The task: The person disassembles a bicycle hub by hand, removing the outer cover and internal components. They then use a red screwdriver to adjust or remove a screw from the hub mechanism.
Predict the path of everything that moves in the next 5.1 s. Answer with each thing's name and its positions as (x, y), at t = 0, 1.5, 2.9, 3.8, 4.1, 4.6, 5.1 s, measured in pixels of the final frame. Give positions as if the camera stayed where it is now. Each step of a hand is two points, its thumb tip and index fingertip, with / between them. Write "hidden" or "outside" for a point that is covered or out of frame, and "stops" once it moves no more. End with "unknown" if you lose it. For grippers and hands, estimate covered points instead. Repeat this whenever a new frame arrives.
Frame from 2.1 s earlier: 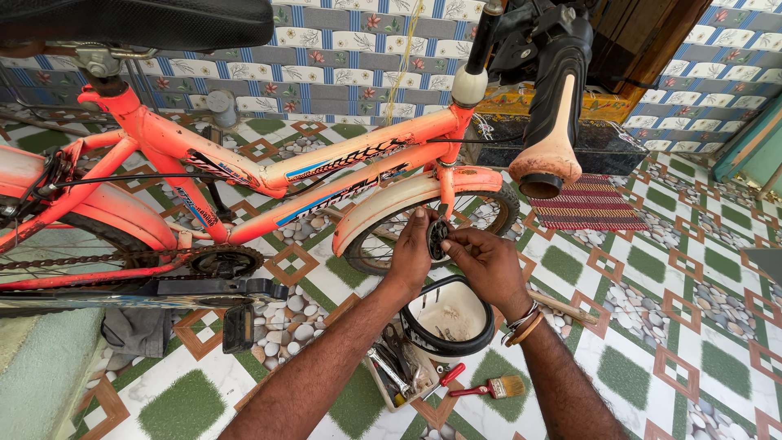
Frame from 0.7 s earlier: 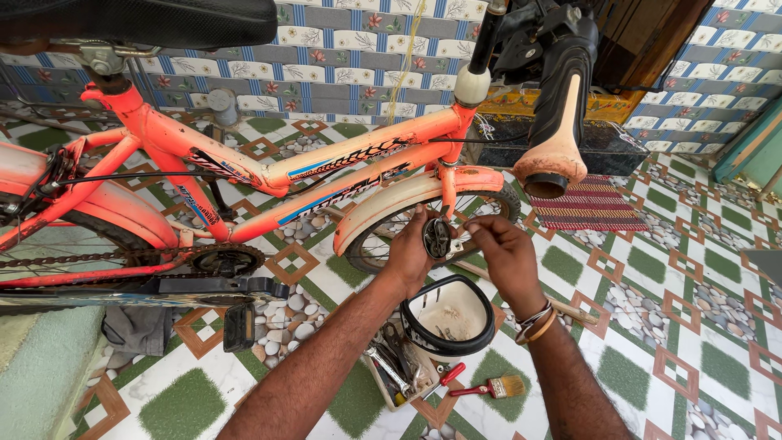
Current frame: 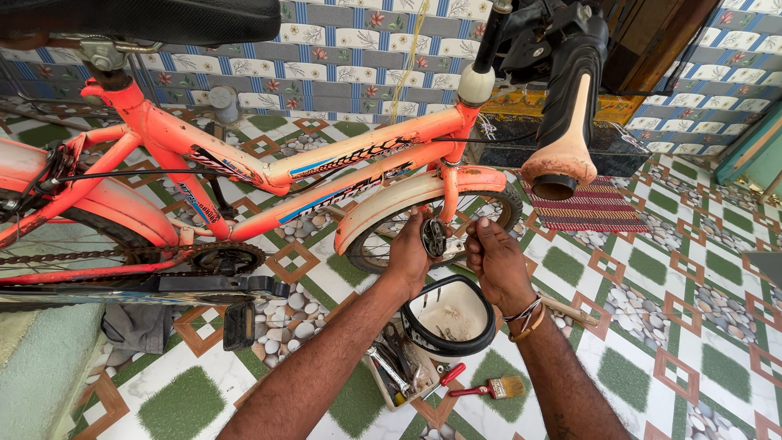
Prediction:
right hand: (483, 218)/(469, 230) (451, 244)/(452, 233) (452, 238)/(456, 236) (452, 240)/(458, 244) (448, 251)/(453, 232) stops

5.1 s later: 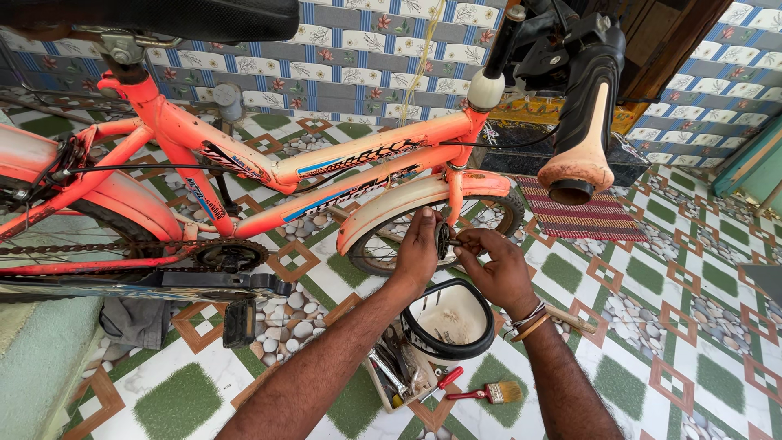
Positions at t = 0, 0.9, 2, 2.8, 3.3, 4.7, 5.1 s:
round metal hub mechanism: (444, 240) (445, 241) (455, 245) (462, 255) (460, 258) (448, 249) (450, 252)
left hand: (426, 211)/(444, 223) (428, 212)/(446, 225) (438, 218)/(454, 231) (452, 233)/(461, 244) (453, 234)/(463, 243) (432, 224)/(439, 219) (438, 226)/(452, 229)
right hand: (457, 251)/(461, 236) (457, 250)/(464, 231) (471, 233)/(469, 214) (476, 234)/(469, 230) (472, 237)/(473, 229) (458, 268)/(463, 232) (471, 253)/(464, 225)

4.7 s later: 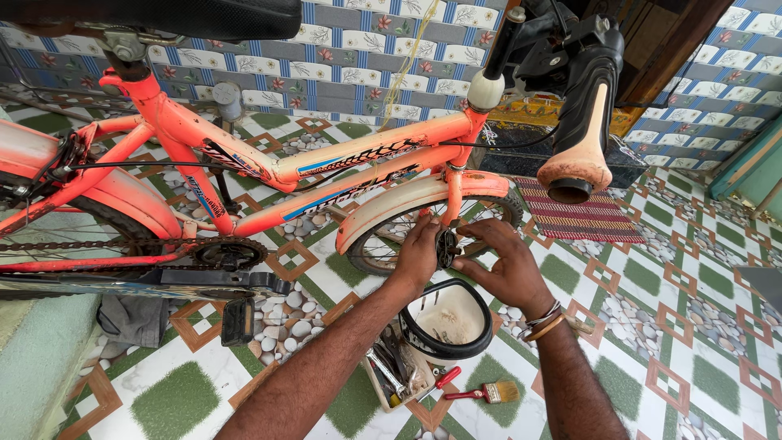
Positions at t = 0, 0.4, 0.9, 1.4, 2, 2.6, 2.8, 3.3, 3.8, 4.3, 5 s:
round metal hub mechanism: (447, 248) (449, 250) (451, 250) (445, 247) (433, 232) (425, 234) (428, 235) (440, 237) stops
left hand: (432, 223)/(439, 218) (438, 225)/(452, 228) (442, 227)/(452, 236) (440, 223)/(457, 232) (406, 209)/(437, 215) (398, 208)/(428, 224) (398, 210)/(431, 227) (448, 254)/(445, 245) (440, 248)/(440, 242) (443, 248)/(444, 250) (446, 252)/(447, 253)
right hand: (457, 266)/(463, 231) (471, 251)/(464, 223) (467, 237)/(464, 227) (464, 258)/(463, 218) (448, 246)/(451, 228) (445, 249)/(453, 236) (450, 246)/(457, 249) (463, 242)/(470, 249) (451, 252)/(450, 230) (453, 259)/(456, 223) (452, 259)/(459, 215)

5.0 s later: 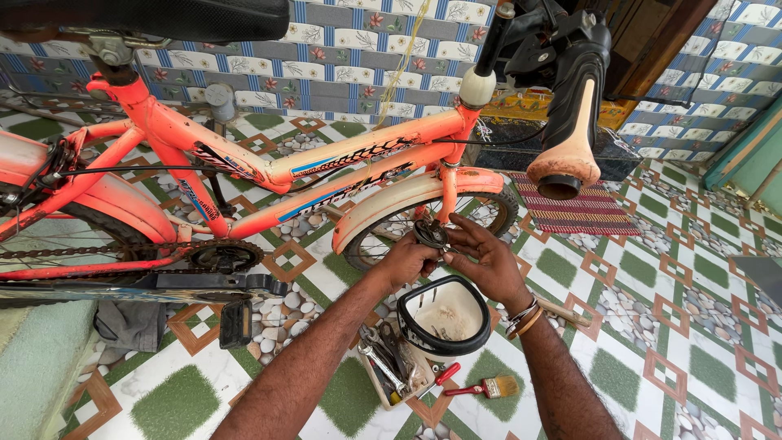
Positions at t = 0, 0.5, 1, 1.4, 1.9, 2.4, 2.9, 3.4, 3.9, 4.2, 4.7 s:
round metal hub mechanism: (431, 236) (431, 236) (430, 236) (433, 236) (435, 237) (437, 239) (436, 236) (436, 238) (443, 247) (432, 236) (436, 213)
red-handled screwdriver: (439, 380) (439, 380) (439, 380) (439, 380) (439, 380) (439, 380) (439, 380) (439, 380) (439, 380) (439, 380) (447, 360)
left hand: (441, 252)/(441, 253) (441, 252)/(442, 253) (440, 254)/(442, 255) (442, 252)/(442, 254) (446, 256)/(446, 256) (447, 255)/(450, 258) (447, 250)/(445, 256) (449, 252)/(448, 246) (444, 260)/(446, 242) (436, 246)/(434, 230) (449, 225)/(443, 202)
right hand: (447, 259)/(453, 215) (449, 261)/(457, 210) (447, 262)/(455, 212) (449, 268)/(458, 213) (456, 274)/(459, 216) (458, 277)/(460, 216) (448, 266)/(452, 216) (452, 244)/(451, 222) (447, 254)/(450, 238) (477, 227)/(475, 214) (453, 349)/(447, 340)

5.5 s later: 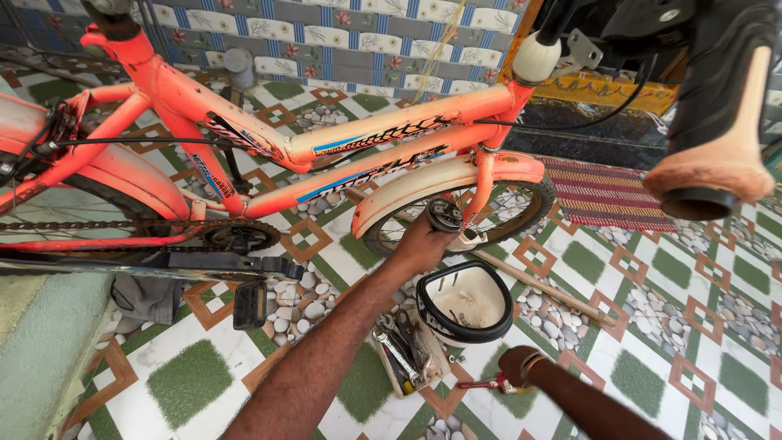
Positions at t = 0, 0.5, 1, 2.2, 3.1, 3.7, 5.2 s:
round metal hub mechanism: (445, 216) (431, 219) (428, 215) (429, 207) (430, 207) (433, 209) (446, 219)
red-handled screwdriver: (503, 378) (486, 239) (470, 240) (479, 229) (471, 233) (478, 225) (504, 204)
left hand: (459, 229)/(456, 218) (444, 221)/(443, 218) (440, 221)/(431, 210) (444, 219)/(444, 205) (444, 214)/(440, 200) (450, 222)/(447, 206) (451, 227)/(452, 206)
right hand: (499, 379)/(498, 375) (505, 256)/(502, 231) (485, 257)/(480, 239) (493, 246)/(492, 224) (482, 252)/(481, 233) (495, 241)/(501, 216) (531, 208)/(561, 178)

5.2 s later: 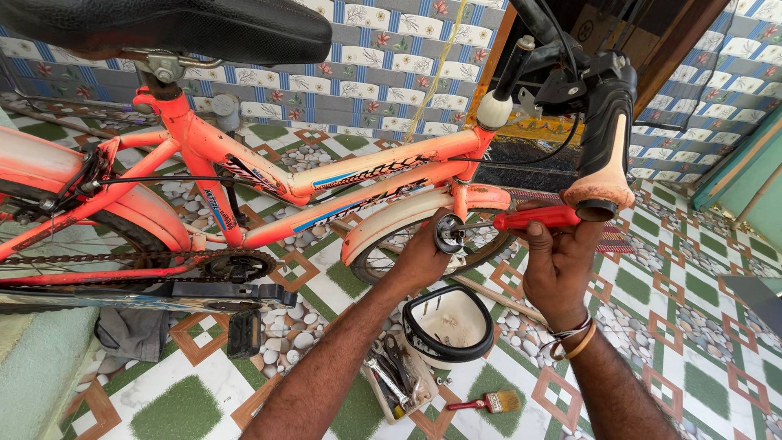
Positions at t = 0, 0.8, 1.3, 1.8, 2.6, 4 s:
red-handled screwdriver: (513, 221) (508, 235) (496, 238) (515, 236) (521, 235) (495, 269)
left hand: (455, 242)/(456, 221) (457, 250)/(459, 218) (450, 253)/(455, 231) (457, 246)/(457, 228) (458, 253)/(463, 232) (440, 263)/(455, 225)
right hand: (537, 225)/(566, 197) (505, 232)/(565, 218) (486, 242)/(546, 216) (506, 236)/(573, 215) (517, 233)/(589, 217) (509, 290)/(502, 259)

